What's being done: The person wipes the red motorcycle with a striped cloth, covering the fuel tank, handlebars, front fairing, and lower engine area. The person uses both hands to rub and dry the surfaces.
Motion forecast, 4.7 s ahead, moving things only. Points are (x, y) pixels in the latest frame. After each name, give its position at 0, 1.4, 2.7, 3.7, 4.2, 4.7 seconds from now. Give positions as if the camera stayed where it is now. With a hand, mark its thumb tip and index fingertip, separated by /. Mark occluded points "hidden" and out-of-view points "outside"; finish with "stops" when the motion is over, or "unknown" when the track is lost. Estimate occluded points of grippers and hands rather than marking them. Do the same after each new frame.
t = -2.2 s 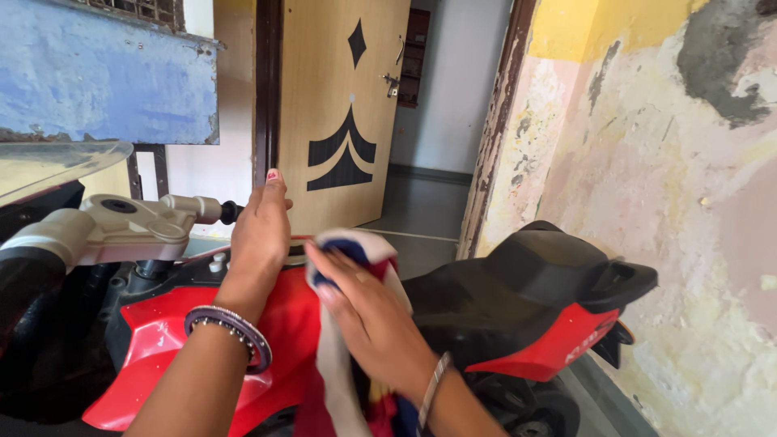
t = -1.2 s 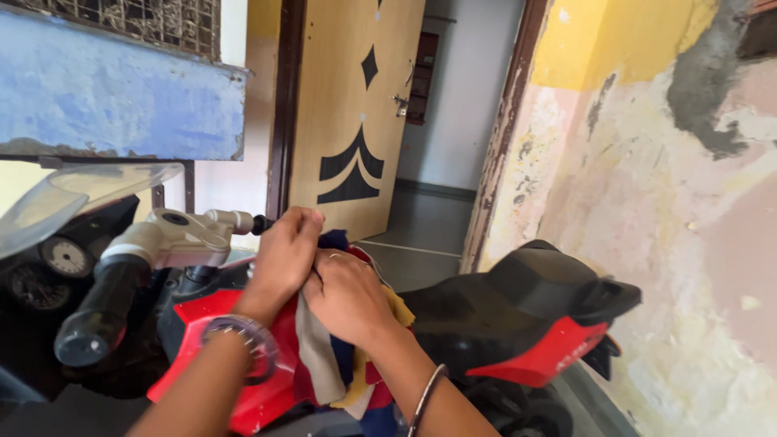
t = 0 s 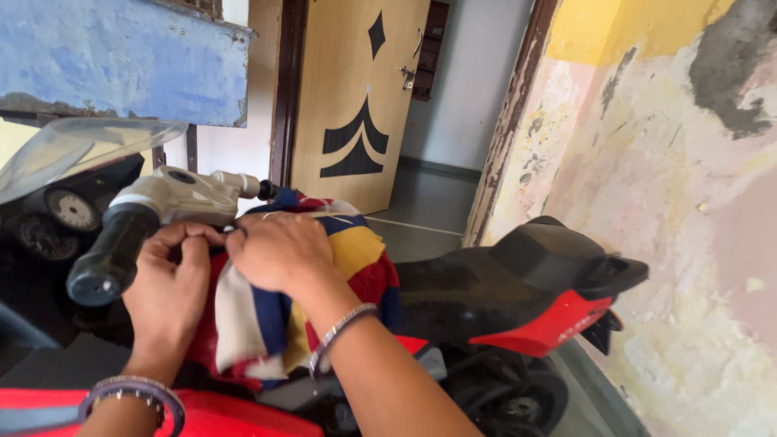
multicolored striped cloth: (297, 291) (306, 287) (292, 290) (175, 365) (207, 336) (184, 331)
left hand: (195, 237)/(215, 232) (212, 240)/(189, 223) (199, 255)/(175, 232) (143, 213)/(79, 115) (166, 242)/(163, 140) (232, 298)/(204, 161)
right hand: (237, 232)/(244, 225) (231, 227)/(247, 234) (231, 225)/(247, 233) (148, 157)/(103, 130) (154, 181)/(163, 164) (186, 231)/(177, 200)

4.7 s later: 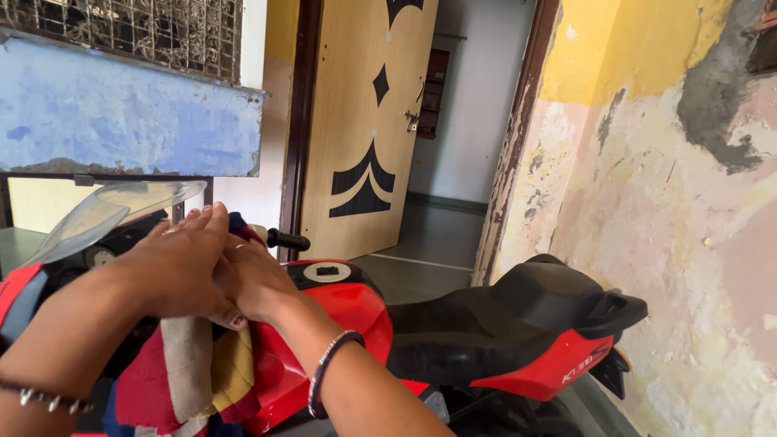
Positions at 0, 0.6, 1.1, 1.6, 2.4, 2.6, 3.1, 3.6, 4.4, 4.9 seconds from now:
multicolored striped cloth: (194, 358) (249, 319) (210, 353) (217, 372) (246, 364) (230, 344) (203, 352) (228, 329) (226, 325) (213, 324)
left hand: (238, 327)/(217, 203) (275, 318)/(241, 212) (289, 313)/(239, 174) (271, 227)/(234, 178) (283, 263)/(243, 243) (254, 255)/(228, 250) (263, 260)/(219, 202) (203, 351)/(186, 251) (272, 299)/(251, 174) (263, 305)/(226, 203)
right hand: (199, 265)/(192, 237) (214, 223)/(224, 234) (187, 249)/(186, 212) (169, 278)/(157, 244) (192, 232)/(189, 227) (196, 226)/(192, 215) (204, 262)/(206, 244) (294, 224)/(293, 213) (211, 219)/(212, 208) (216, 220)/(225, 221)

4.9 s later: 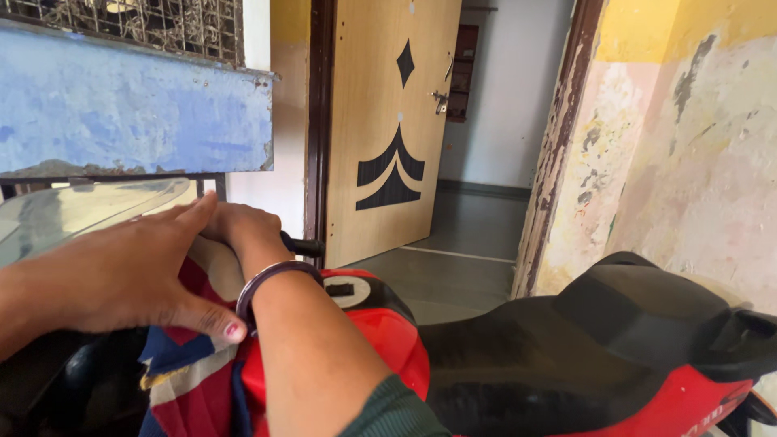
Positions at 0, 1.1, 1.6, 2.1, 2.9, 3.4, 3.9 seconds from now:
multicolored striped cloth: (200, 340) outside (350, 388) (332, 379) (433, 416) (448, 413) outside
left hand: (232, 335)/(197, 193) (43, 225)/(129, 256) (293, 196)/(290, 193) (350, 266)/(331, 246) (521, 322)/(475, 273) (568, 337)/(518, 287) (555, 432)/(515, 333)
right hand: (200, 215)/(218, 215) outside (217, 308)/(252, 236) (310, 271)/(321, 271) (483, 312)/(492, 311) (527, 310)/(534, 300) (508, 352)/(531, 354)

